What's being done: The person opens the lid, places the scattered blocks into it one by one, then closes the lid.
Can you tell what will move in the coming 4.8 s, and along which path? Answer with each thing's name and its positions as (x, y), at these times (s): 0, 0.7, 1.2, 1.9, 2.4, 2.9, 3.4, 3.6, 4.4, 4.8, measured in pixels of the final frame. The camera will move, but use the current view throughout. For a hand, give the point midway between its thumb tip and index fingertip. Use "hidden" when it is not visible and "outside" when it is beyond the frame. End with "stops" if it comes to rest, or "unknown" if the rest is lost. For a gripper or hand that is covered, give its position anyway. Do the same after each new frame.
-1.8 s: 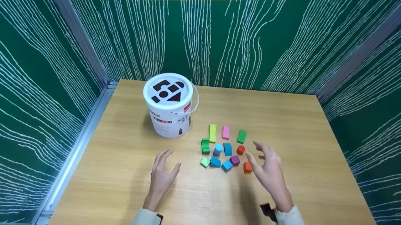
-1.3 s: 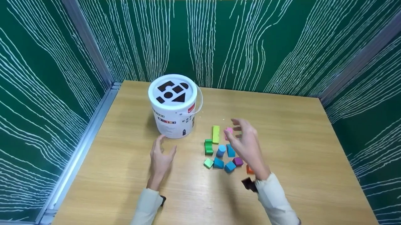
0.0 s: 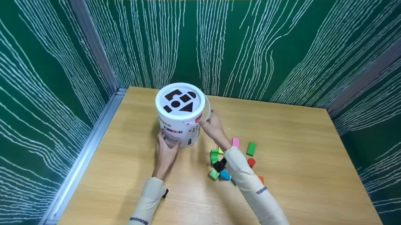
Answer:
white toy bucket with handle: (180, 121) (180, 119) (179, 118) (184, 121) (182, 130) (181, 149) (177, 161) (178, 166) (175, 170) (175, 170)
white shape-sorter lid: (180, 101) (178, 100) (178, 100) (181, 101) (179, 111) (179, 132) (176, 146) (177, 151) (173, 156) (174, 159)
left hand: (179, 133) (182, 133) (183, 128) (187, 131) (182, 144) (178, 165) (174, 177) (175, 181) (169, 185) (169, 185)
right hand: (213, 113) (204, 100) (196, 96) (196, 95) (194, 106) (190, 131) (186, 149) (186, 153) (182, 161) (189, 156)

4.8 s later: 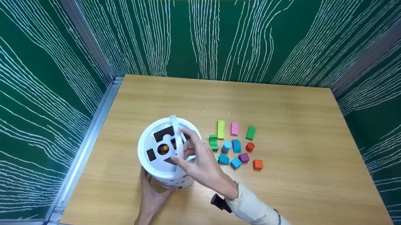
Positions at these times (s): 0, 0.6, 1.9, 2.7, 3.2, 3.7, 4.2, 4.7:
left hand: (167, 172) (160, 166) (157, 162) stops
right hand: (182, 144) (204, 148) (209, 158) (203, 157) (203, 159) (202, 159) (198, 165) (202, 171)

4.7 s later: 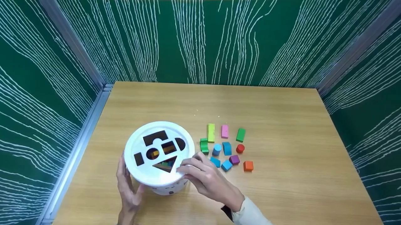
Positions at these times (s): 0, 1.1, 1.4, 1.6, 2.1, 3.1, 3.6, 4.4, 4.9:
white shape-sorter lid: (159, 153) (226, 173) (262, 181) (271, 170) (287, 157) (287, 155) (282, 150) (279, 149) (278, 149)
left hand: (142, 166) (151, 168) (151, 169) (151, 171) (151, 172) stops
right hand: (189, 174) (269, 169) (291, 168) (305, 169) (318, 169) (313, 169) (305, 163) (300, 164) (301, 164)

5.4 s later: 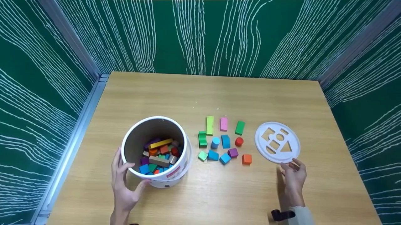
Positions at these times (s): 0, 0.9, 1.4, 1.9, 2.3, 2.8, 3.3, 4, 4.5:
right hand: (295, 159) (285, 158) (277, 157) (264, 157) (256, 155) (251, 158) (252, 160) (254, 160) (254, 156)

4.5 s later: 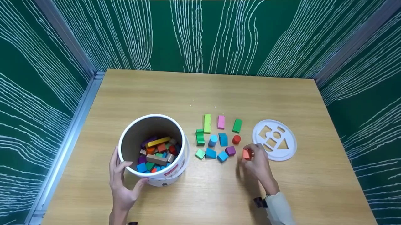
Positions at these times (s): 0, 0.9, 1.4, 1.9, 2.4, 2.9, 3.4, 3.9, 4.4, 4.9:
orange cube block: (247, 154) (242, 150) (235, 145) (228, 139) (219, 138) (208, 136) (193, 134) (180, 133) (172, 136) (167, 138)
right hand: (251, 153) (245, 149) (236, 145) (230, 140) (221, 139) (211, 137) (195, 136) (184, 135) (176, 138) (173, 139)

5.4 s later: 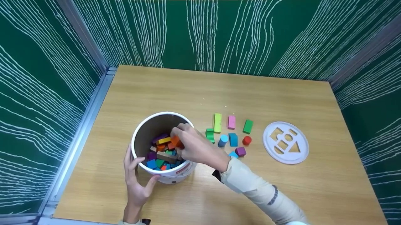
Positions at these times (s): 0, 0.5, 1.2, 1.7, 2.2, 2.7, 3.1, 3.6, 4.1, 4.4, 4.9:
orange cube block: (177, 141) (175, 144) (174, 149) stops
right hand: (183, 144) (181, 144) (181, 144) (187, 142) (194, 144) (204, 148) (211, 151) (219, 155) (228, 157) (233, 158) (242, 158)

